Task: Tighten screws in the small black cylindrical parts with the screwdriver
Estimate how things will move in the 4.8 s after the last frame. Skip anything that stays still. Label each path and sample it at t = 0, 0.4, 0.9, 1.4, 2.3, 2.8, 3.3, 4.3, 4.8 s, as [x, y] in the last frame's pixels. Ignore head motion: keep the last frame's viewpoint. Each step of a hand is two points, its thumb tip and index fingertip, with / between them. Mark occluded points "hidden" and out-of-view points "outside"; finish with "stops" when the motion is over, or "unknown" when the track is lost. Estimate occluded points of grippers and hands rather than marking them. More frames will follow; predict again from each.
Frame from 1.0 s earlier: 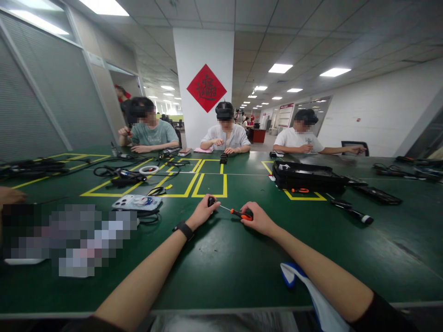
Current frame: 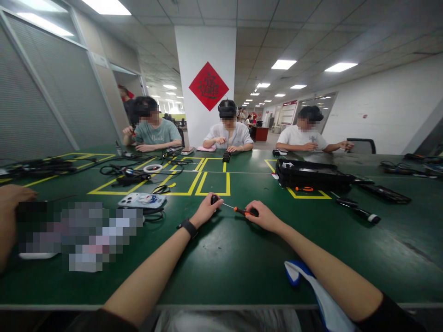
right hand: [247, 216]/[247, 213] [247, 214]/[246, 214] [245, 216]/[242, 212] [244, 215]/[242, 212] [247, 213]/[246, 214] [245, 219]/[245, 207] [167, 231]/[153, 215] [214, 205]/[209, 197] [242, 213]/[241, 212]

